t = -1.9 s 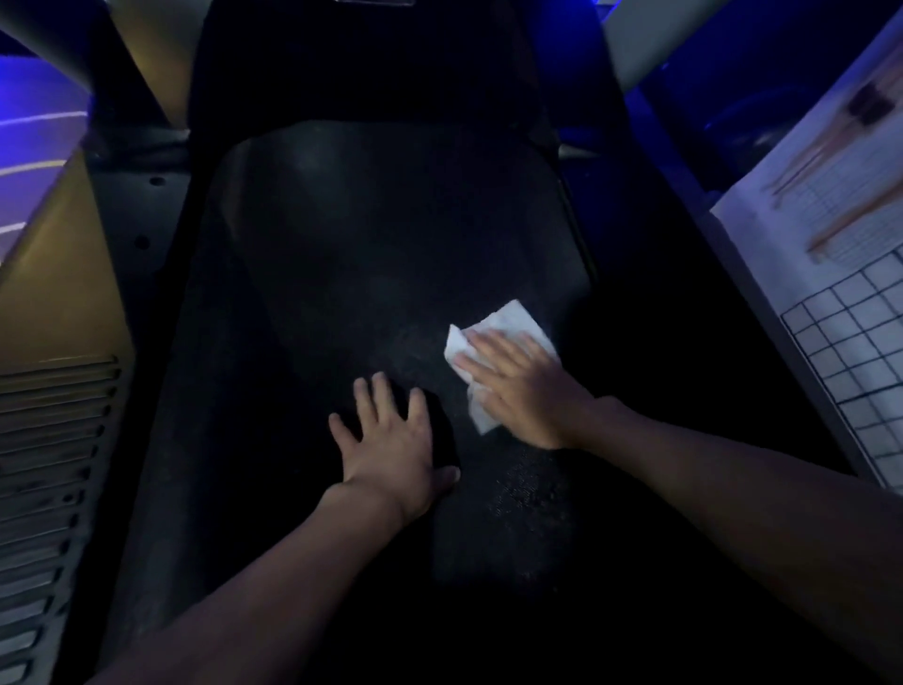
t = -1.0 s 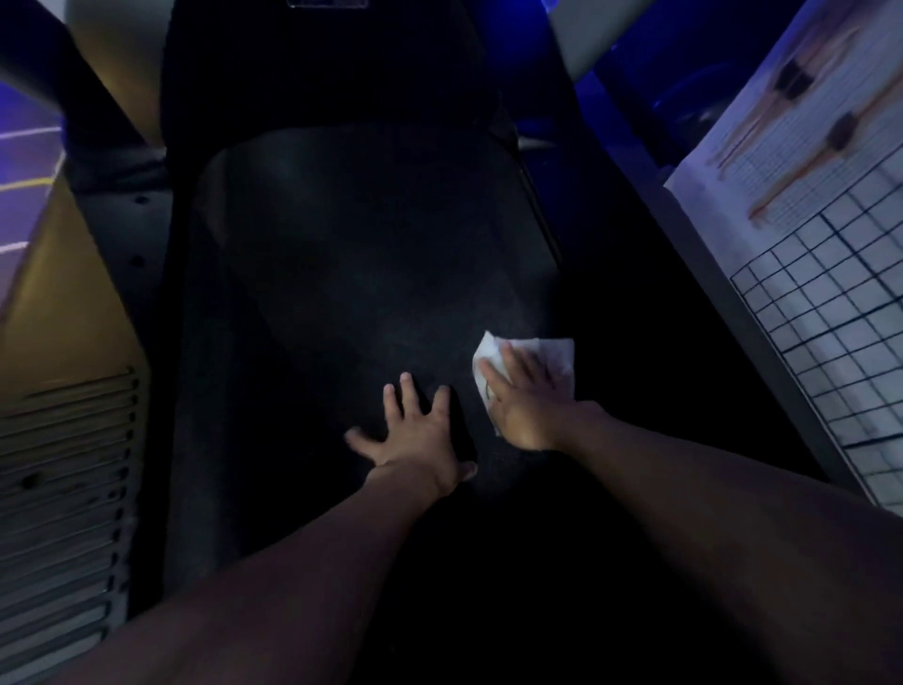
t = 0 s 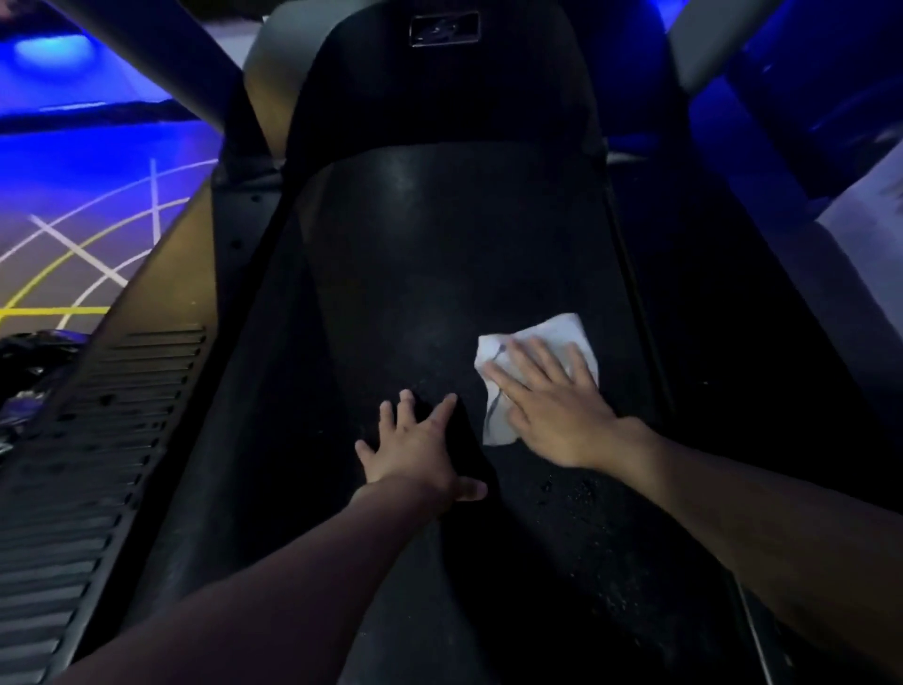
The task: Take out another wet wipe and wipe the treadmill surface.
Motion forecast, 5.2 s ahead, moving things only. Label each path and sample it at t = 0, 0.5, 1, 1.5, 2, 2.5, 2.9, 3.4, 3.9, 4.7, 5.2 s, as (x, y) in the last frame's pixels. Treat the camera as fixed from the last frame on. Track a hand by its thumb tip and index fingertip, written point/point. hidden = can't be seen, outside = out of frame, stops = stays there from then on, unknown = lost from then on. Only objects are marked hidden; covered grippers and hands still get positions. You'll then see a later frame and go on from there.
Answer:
white wet wipe: (533, 367) (497, 373) (457, 363) (383, 364) (274, 381) (283, 377) (309, 414) (442, 379) (471, 412) (580, 446) (615, 460)
left hand: (480, 487)/(449, 384) (374, 509)/(342, 404) (326, 500)/(283, 409) (281, 524)/(255, 425) (277, 513)/(234, 435) (268, 522)/(229, 490) (284, 516)/(279, 447) (346, 517)/(305, 429) (389, 537)/(381, 432) (428, 565)/(422, 462) (449, 604)/(421, 471)
right hand: (514, 390)/(495, 345) (465, 399)/(462, 354) (420, 380)/(423, 339) (354, 386)/(347, 348) (246, 420)/(238, 380) (262, 411)/(251, 371) (298, 462)/(278, 419) (416, 403)/(413, 361) (459, 440)/(439, 397) (535, 464)/(541, 415) (575, 494)/(589, 454)

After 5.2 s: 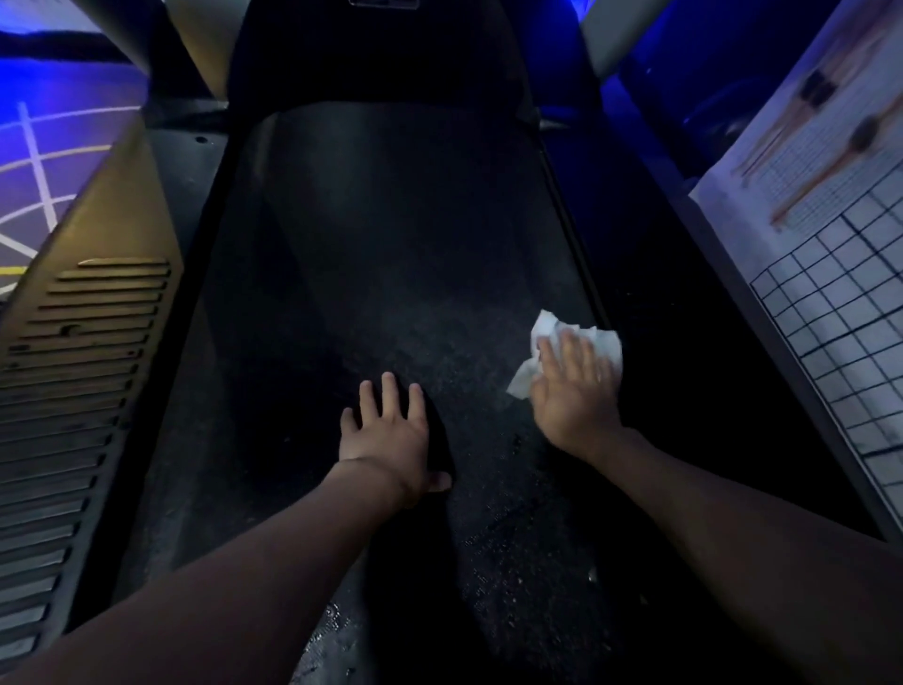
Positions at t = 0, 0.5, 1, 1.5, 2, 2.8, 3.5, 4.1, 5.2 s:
white wet wipe: (567, 356) (486, 396) (433, 399) (427, 357) (318, 402) (243, 386) (189, 472) (296, 450) (420, 419)
left hand: (450, 475)/(412, 376) (419, 495)/(379, 399) (354, 502)/(284, 415) (295, 523)/(225, 431) (266, 528)/(195, 471) (256, 527)/(218, 497) (231, 575)/(215, 571) (320, 562)/(219, 507) (335, 573)/(308, 485)
right hand: (540, 383)/(544, 359) (479, 428)/(455, 387) (404, 433)/(393, 384) (396, 379)/(393, 336) (305, 442)/(280, 402) (205, 433)/(190, 386) (195, 534)/(142, 515) (292, 513)/(256, 470) (407, 472)/(380, 427)

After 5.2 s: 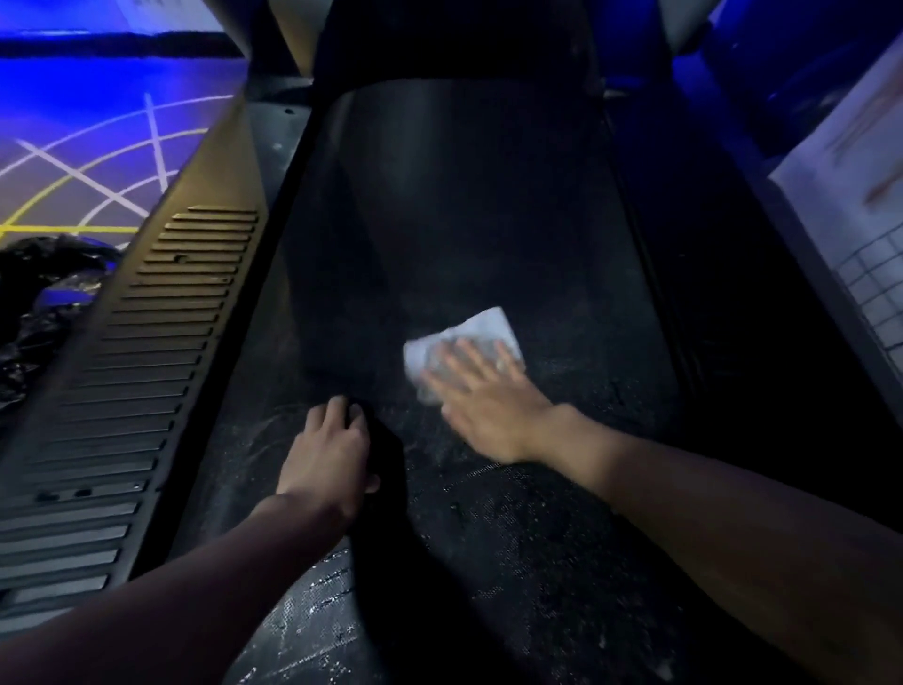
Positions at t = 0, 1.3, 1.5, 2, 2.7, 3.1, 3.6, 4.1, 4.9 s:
white wet wipe: (461, 353) (634, 395) (644, 390) (581, 434) (531, 422) (499, 402) (388, 457) (366, 400) (242, 452)
left hand: (377, 477)/(359, 401) (516, 524)/(465, 408) (519, 522)/(468, 409) (500, 576)/(470, 435) (431, 563)/(382, 455) (371, 549)/(327, 465) (328, 551)/(274, 479) (309, 564)/(249, 498) (280, 597)/(199, 562)
right hand: (446, 398)/(425, 357) (594, 428)/(594, 378) (610, 413)/(609, 370) (577, 485)/(548, 435) (515, 468)/(495, 418) (473, 442)/(461, 393) (379, 529)/(345, 479) (344, 441)/(329, 398) (217, 517)/(189, 476)

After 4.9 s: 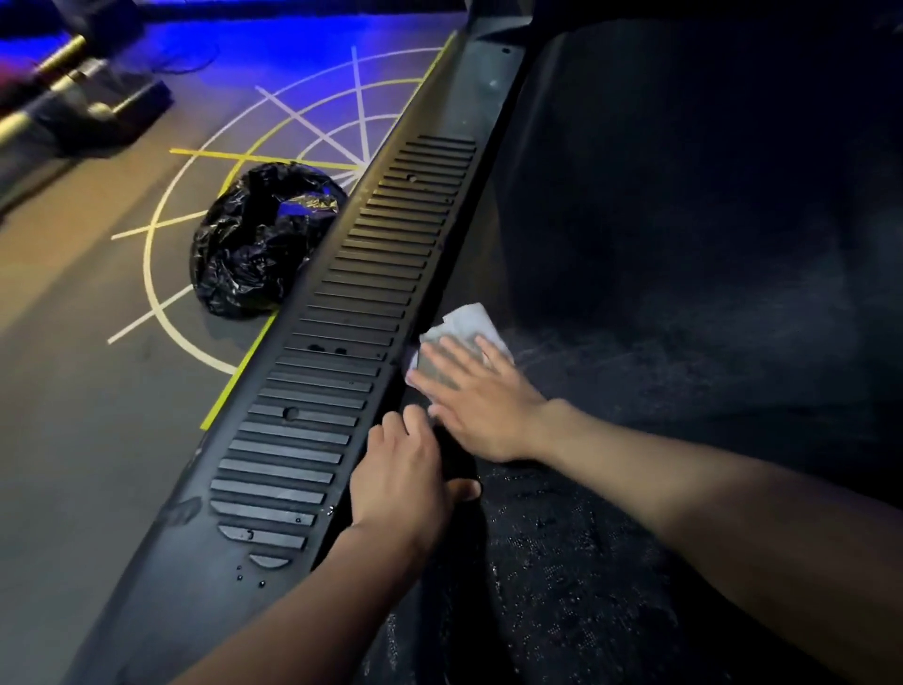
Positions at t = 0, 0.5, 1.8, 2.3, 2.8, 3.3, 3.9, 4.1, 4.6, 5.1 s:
white wet wipe: (459, 349) (455, 380) (450, 342) (443, 378) (452, 371) (423, 400) (482, 407) (561, 379) (582, 421) (616, 421)
left hand: (486, 477)/(427, 428) (481, 471)/(428, 425) (474, 470)/(424, 427) (476, 473)/(428, 430) (476, 475)/(426, 433) (512, 505)/(435, 441) (531, 524)/(475, 445) (536, 535)/(485, 440) (587, 550)/(486, 435) (603, 548)/(550, 431)
right hand: (435, 398)/(413, 360) (489, 334)/(475, 298) (441, 388)/(438, 338) (454, 410)/(420, 366) (458, 390)/(447, 338) (464, 452)/(429, 409) (518, 471)/(488, 419) (563, 411)/(559, 356) (598, 455)/(585, 390) (625, 466)/(623, 399)

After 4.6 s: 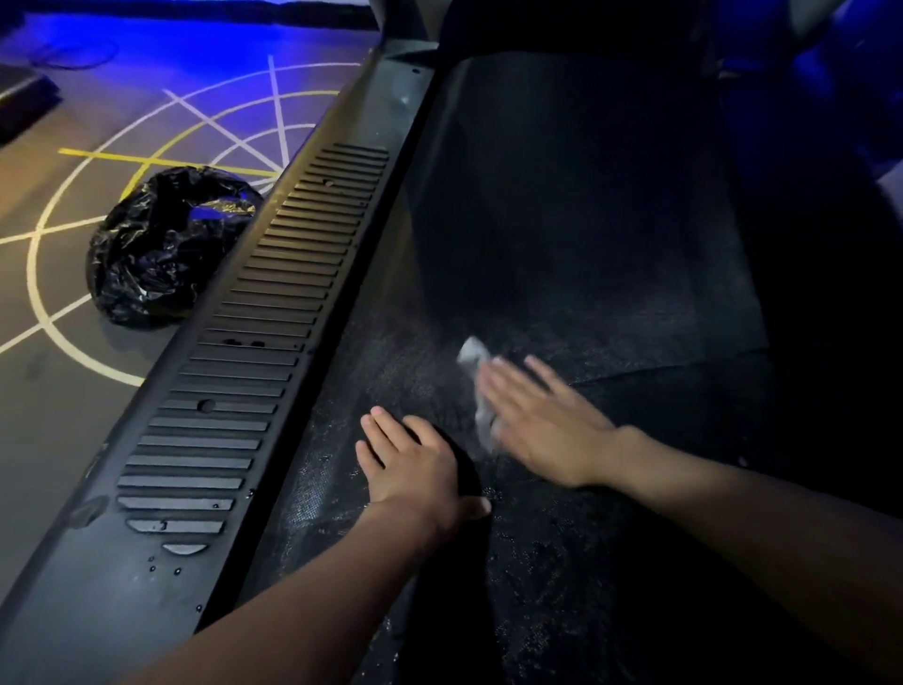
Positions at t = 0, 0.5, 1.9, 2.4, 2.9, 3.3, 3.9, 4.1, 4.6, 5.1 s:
white wet wipe: (483, 391) (511, 390) (634, 431) (719, 374) (733, 452) (729, 497) (730, 557) (744, 524) (678, 507) (601, 541)
left hand: (490, 501)/(401, 412) (503, 498)/(458, 404) (618, 536)/(577, 401) (604, 528)/(601, 409) (657, 569)/(599, 414) (654, 551)/(631, 443) (634, 634)/(635, 471) (631, 620)/(617, 466) (601, 619)/(575, 467) (537, 590)/(481, 465)
right hand: (496, 419)/(485, 365) (518, 426)/(516, 370) (650, 467)/(639, 405) (711, 401)/(727, 355) (730, 496)/(745, 442) (734, 548)/(742, 480) (733, 618)/(738, 532) (721, 573)/(752, 510) (672, 540)/(691, 468) (608, 594)/(603, 506)

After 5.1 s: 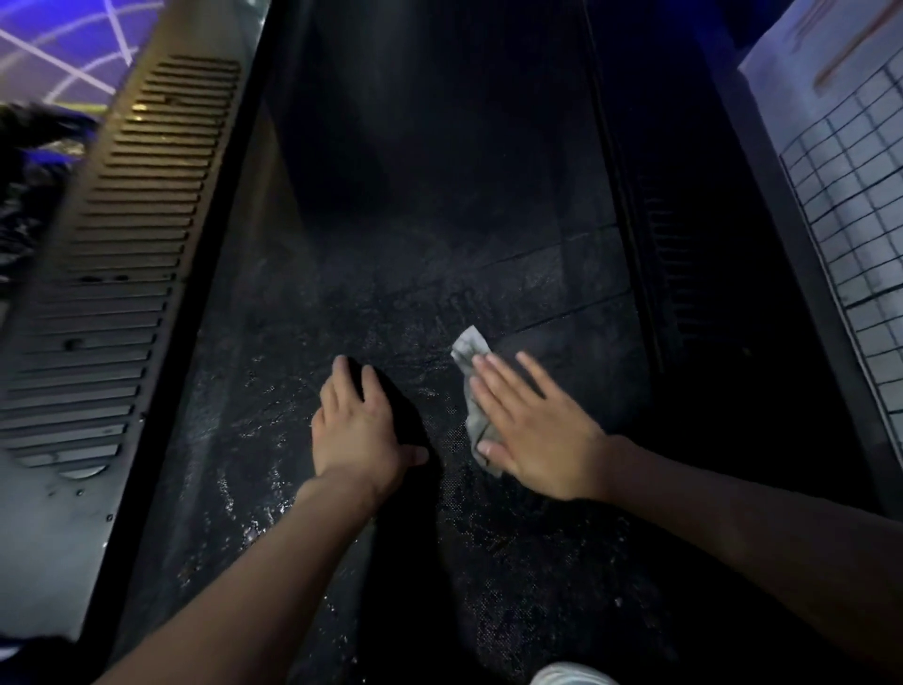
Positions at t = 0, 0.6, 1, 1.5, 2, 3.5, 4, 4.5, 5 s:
white wet wipe: (477, 400) (427, 400) (398, 389) (357, 365) (306, 364) (199, 370) (179, 379) (186, 385) (191, 393)
left hand: (427, 449)/(369, 357) (368, 434)/(312, 372) (338, 475)/(274, 377) (313, 469)/(249, 397) (295, 477)/(206, 416) (282, 525)/(188, 444) (280, 527)/(191, 442) (309, 562)/(193, 486) (306, 565)/(176, 497)
right hand: (482, 438)/(479, 373) (431, 438)/(430, 369) (403, 415)/(395, 349) (354, 409)/(353, 345) (309, 400)/(305, 337) (212, 405)/(189, 356) (170, 418)/(175, 365) (229, 429)/(187, 382) (213, 457)/(197, 400)

